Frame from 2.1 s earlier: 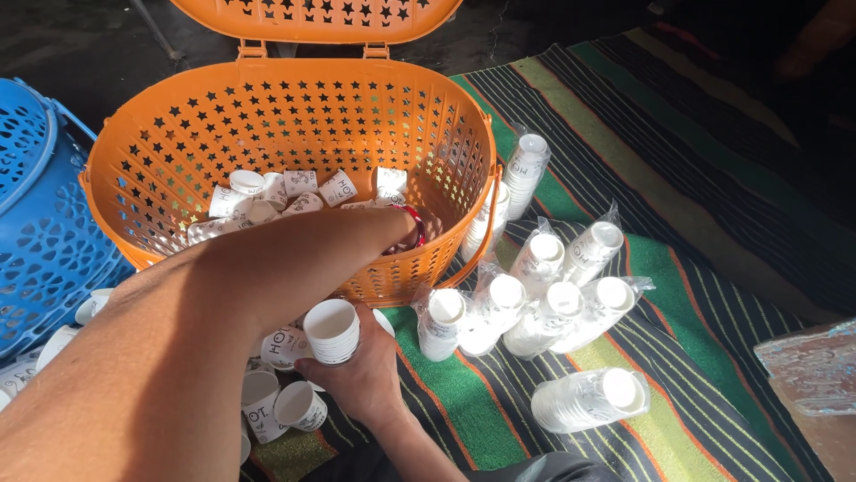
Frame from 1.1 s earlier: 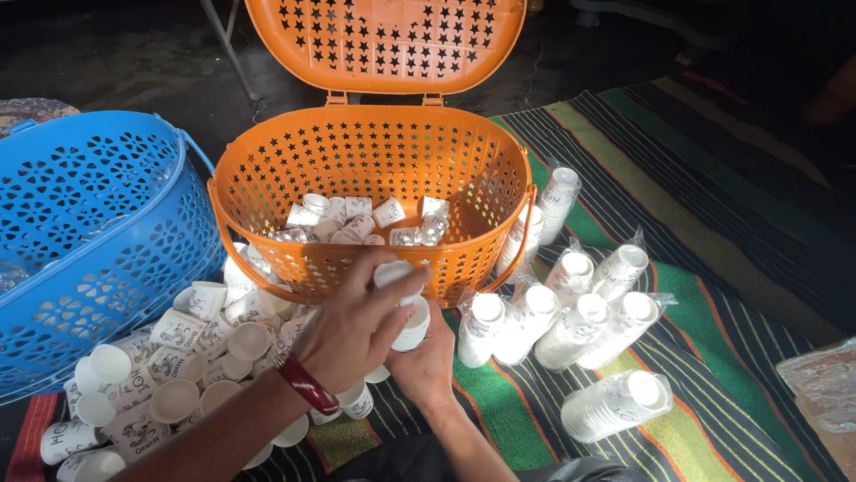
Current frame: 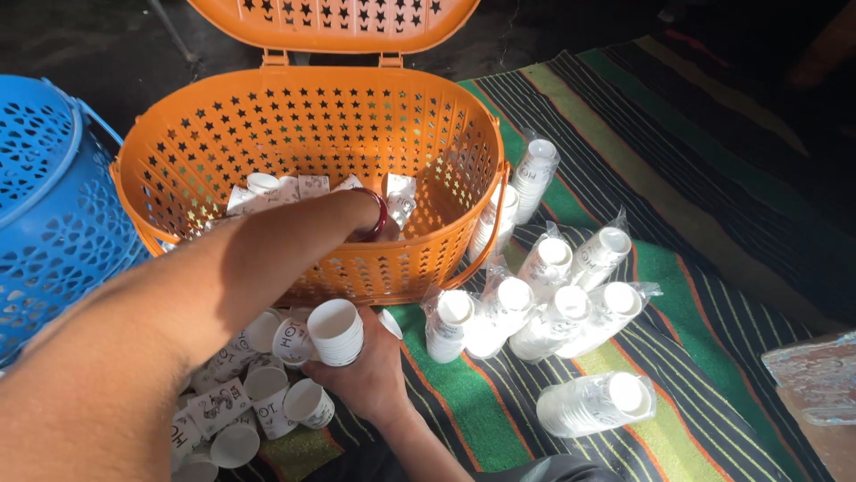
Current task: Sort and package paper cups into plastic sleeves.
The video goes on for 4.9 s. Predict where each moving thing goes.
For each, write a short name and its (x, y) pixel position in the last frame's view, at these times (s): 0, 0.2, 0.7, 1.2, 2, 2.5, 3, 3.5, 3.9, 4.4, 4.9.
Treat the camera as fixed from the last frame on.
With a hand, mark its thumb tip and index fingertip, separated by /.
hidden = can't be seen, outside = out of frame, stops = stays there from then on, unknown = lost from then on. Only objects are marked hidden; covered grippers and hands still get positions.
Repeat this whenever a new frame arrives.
white printed paper cup: hidden hidden (334, 218) (322, 315) hidden hidden hidden hidden hidden hidden hidden
left hand: (392, 245)/(389, 236) (387, 238)/(383, 231) (306, 208)/(355, 183) (308, 341)/(338, 321) (432, 215)/(433, 208) (443, 235)/(438, 231) (427, 222)/(436, 204) (362, 301)/(360, 237) (371, 272)/(355, 256) (396, 255)/(398, 243) (392, 243)/(369, 232)

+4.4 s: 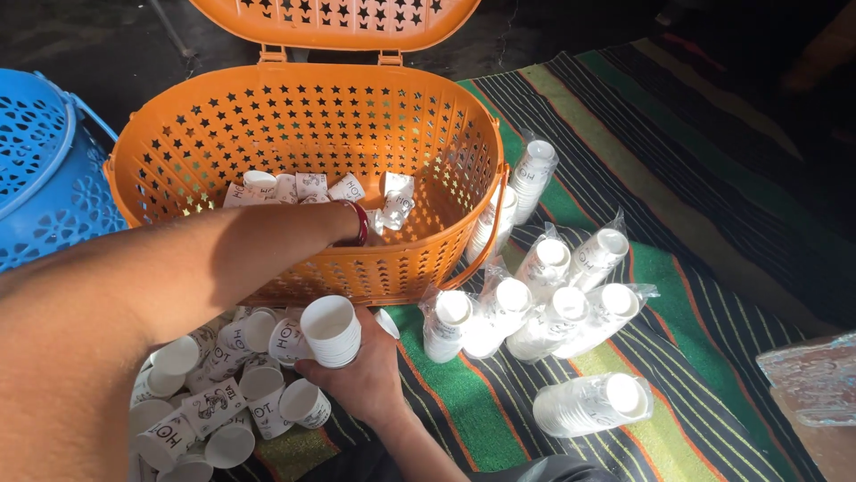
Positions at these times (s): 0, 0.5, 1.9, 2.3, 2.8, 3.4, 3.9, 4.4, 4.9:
white printed paper cup: (397, 185) (397, 185) (397, 185) (390, 197) (373, 223) (326, 301) (314, 329) hidden hidden
left hand: (393, 253)/(395, 241) (389, 241)/(366, 229) (414, 177)/(399, 169) (395, 201)/(409, 185) (439, 189)/(440, 189) (298, 297)/(329, 248) (342, 310)/(345, 299) (402, 236)/(400, 208) (392, 247)/(396, 240)
right hand: (299, 367)/(331, 320) (300, 366)/(332, 319) (305, 369)/(337, 317) (310, 363)/(333, 317) (297, 367)/(327, 321) (292, 371)/(327, 314) (299, 366)/(331, 320) (308, 366)/(340, 313) (316, 364)/(345, 315)

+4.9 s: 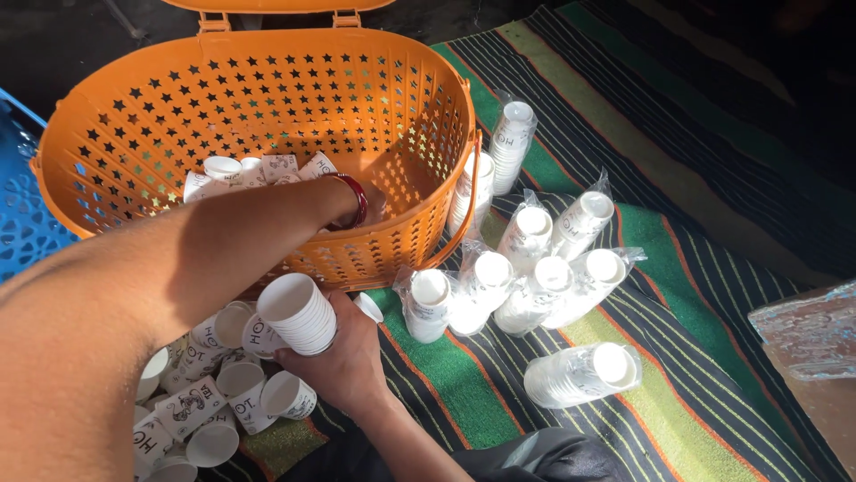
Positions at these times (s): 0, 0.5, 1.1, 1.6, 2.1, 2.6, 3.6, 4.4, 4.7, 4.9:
stack of white paper cups: (297, 315) (301, 307) (301, 309) (290, 310) (292, 311) (290, 303) (297, 298) stops
white printed paper cup: hidden (330, 164) (281, 291) hidden hidden hidden hidden hidden hidden hidden
white printed paper cup: hidden hidden hidden hidden hidden hidden hidden hidden (335, 217) (342, 159)
left hand: (365, 227)/(369, 219) (300, 156)/(328, 148) (280, 310)/(283, 305) (321, 227)/(309, 226) (324, 247)/(329, 241) (314, 167)/(330, 145) (305, 152)/(300, 141) (312, 248)/(319, 236) (317, 235)/(327, 213) (348, 182)/(342, 146)

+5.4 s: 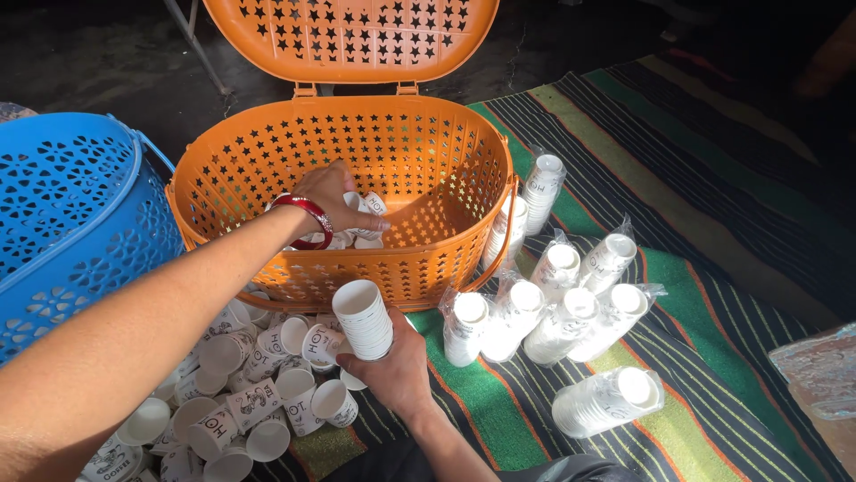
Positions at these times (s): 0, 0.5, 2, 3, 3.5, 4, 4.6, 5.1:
white printed paper cup: (354, 205) (342, 227) hidden hidden hidden hidden hidden hidden
white printed paper cup: hidden hidden hidden (421, 176) (358, 284) hidden hidden hidden
left hand: (386, 230)/(348, 195) (344, 251)/(335, 196) (453, 191)/(434, 190) (416, 164)/(421, 136) (357, 272)/(352, 264) (383, 182)/(388, 177) (372, 226)/(398, 213) (396, 172)/(402, 171)

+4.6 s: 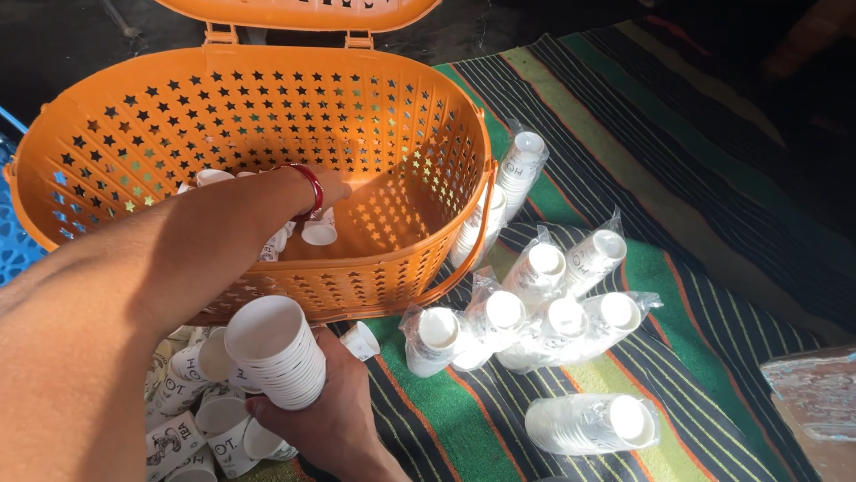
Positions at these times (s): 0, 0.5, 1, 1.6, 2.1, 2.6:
stack of white paper cups: (277, 352) (287, 348) (275, 370) (311, 342) (350, 348) (352, 343)
white printed paper cup: hidden (320, 169) (231, 370) hidden hidden hidden
left hand: (309, 213)/(341, 197) (315, 162)/(324, 160) (227, 438)/(260, 384) outside unknown
right hand: (248, 407)/(282, 345) (241, 408)/(291, 346) (265, 375)/(300, 336) (258, 396)/(300, 339) (284, 392)/(316, 348) (291, 392)/(328, 347)

